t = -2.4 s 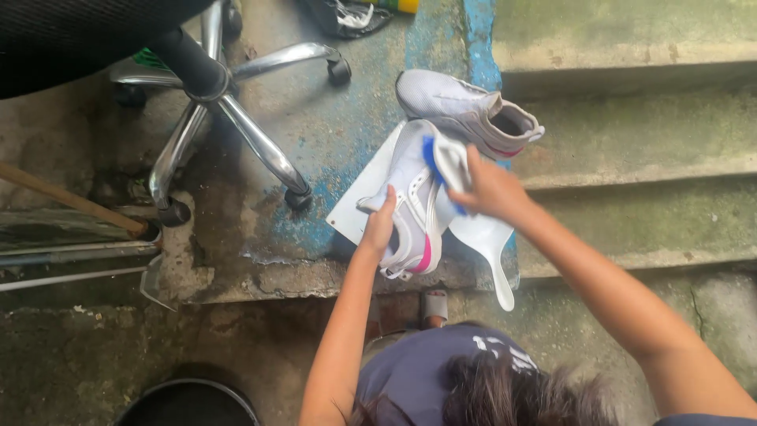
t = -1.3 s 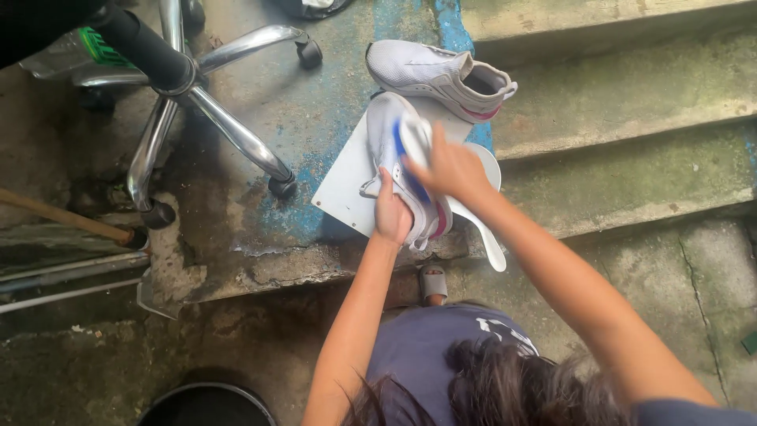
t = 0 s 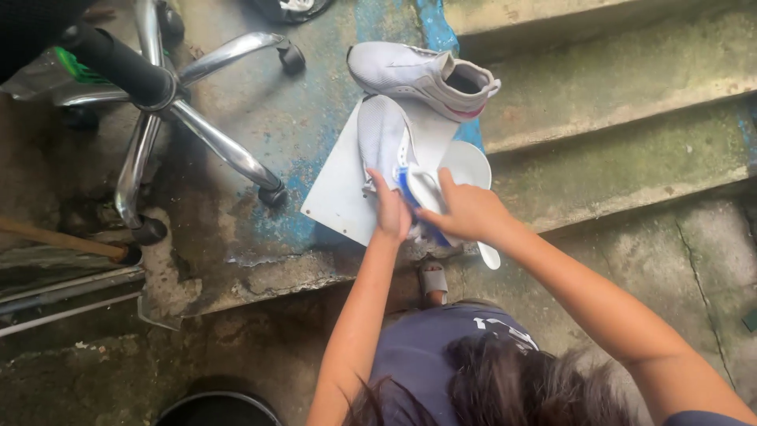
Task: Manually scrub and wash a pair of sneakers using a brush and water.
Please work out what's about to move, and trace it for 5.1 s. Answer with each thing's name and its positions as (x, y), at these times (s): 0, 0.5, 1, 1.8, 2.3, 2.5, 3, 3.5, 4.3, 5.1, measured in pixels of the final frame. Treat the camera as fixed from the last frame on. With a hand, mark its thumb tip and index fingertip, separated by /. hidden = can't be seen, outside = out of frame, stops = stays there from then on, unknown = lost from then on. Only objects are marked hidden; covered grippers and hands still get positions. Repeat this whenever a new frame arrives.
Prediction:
white sneaker with pink heel: (388, 154) (388, 177) (390, 171) (387, 180) (392, 174) (388, 173) (381, 174) (346, 204) (381, 232) (385, 243)
white scrub brush with blue bristles: (422, 199) (405, 141) (423, 173) (432, 191) (441, 243) (426, 232) (426, 239) (409, 157) (413, 210) (413, 210)
white plastic water dipper: (468, 178) (468, 178) (468, 178) (468, 178) (468, 178) (468, 178) (468, 178) (468, 178) (507, 198) (432, 176)
left hand: (366, 169)/(408, 156) (346, 182)/(390, 162) (354, 177)/(394, 160) (343, 179)/(382, 161) (346, 180)/(382, 164) (345, 182)/(377, 164) (330, 192)/(372, 168) (291, 227)/(332, 188) (333, 234)/(367, 213) (380, 257)/(385, 236)
right hand: (420, 215)/(445, 173) (398, 168)/(427, 124) (419, 195)/(445, 154) (443, 212)/(438, 169) (462, 257)/(436, 216) (444, 253)/(429, 214) (439, 250)/(417, 211) (416, 174)/(416, 141) (508, 249)/(508, 249) (466, 235)/(476, 220)

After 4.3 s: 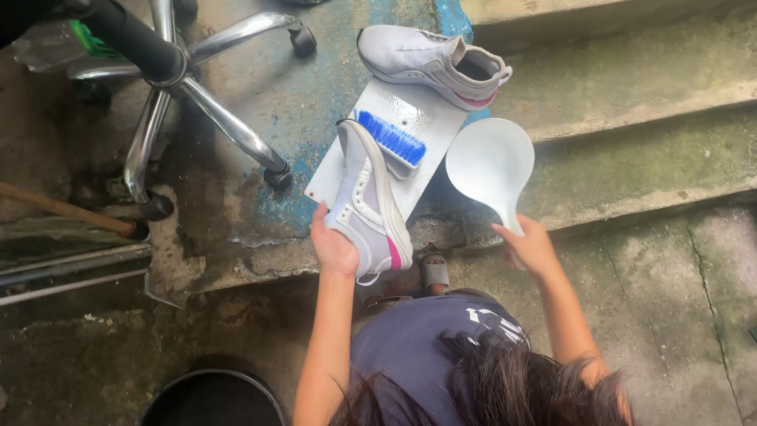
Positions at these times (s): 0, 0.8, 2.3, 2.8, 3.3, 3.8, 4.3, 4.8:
white sneaker with pink heel: (368, 204) (374, 213) (348, 210) (363, 214) (372, 206) (366, 213) (364, 213) (366, 206)
white scrub brush with blue bristles: (390, 143) (390, 143) (373, 174) (330, 143) (374, 157) (353, 165) (359, 184) (377, 239)
white plastic water dipper: (491, 168) (410, 126) (427, 231) stops
left hand: (320, 203)/(355, 184) (366, 228)/(373, 209) (311, 229)/(333, 202) (367, 229)/(372, 222) (380, 225)/(379, 210) (368, 233)/(373, 224) (364, 231)/(368, 218) (377, 226)/(378, 216)
right hand: (495, 227)/(496, 228) (447, 204)/(460, 191) (387, 204)/(372, 177) (352, 128)/(354, 103) (400, 130)/(394, 114) (382, 140)/(376, 126) (385, 153)/(382, 139) (407, 204)/(408, 188)

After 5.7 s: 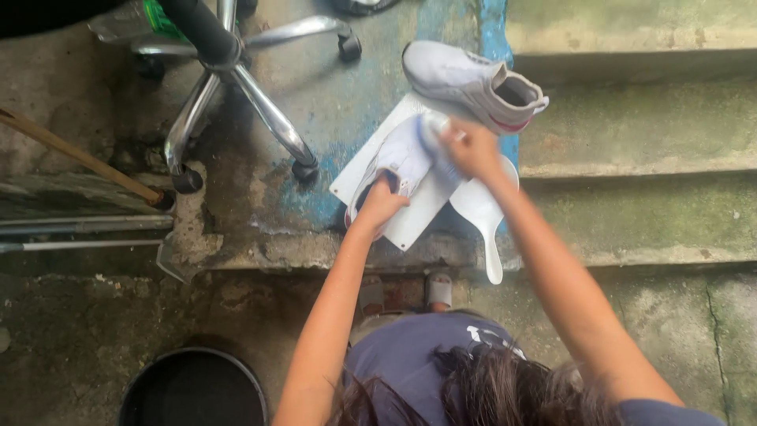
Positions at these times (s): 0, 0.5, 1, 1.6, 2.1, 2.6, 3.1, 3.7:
white sneaker with pink heel: (394, 168) (398, 173) (399, 151) (381, 143) (372, 159) stops
white sneaker with pink heel: (473, 84) (473, 84) (473, 84) (473, 84) (473, 84) (460, 72) (481, 130) (435, 202)
white scrub brush with blue bristles: (439, 144) (435, 157) (423, 200) (469, 140) (460, 114) stops
white plastic water dipper: (481, 207) (481, 207) (481, 207) (481, 207) (481, 207) (468, 192) (543, 188) (573, 211)
left hand: (407, 202)/(397, 169) (379, 167)/(395, 169) (389, 212)/(397, 173) (371, 206)/(376, 172) (483, 126)/(480, 106) (490, 116)/(488, 110) (418, 228)/(434, 225) (391, 288)/(398, 286)
right hand: (441, 142)/(436, 138) (445, 148)/(446, 153) (440, 194)/(430, 196) (443, 173)/(446, 156) (452, 189)/(452, 171) (442, 237)/(444, 236) (513, 233)/(514, 234) (539, 251)/(539, 251)

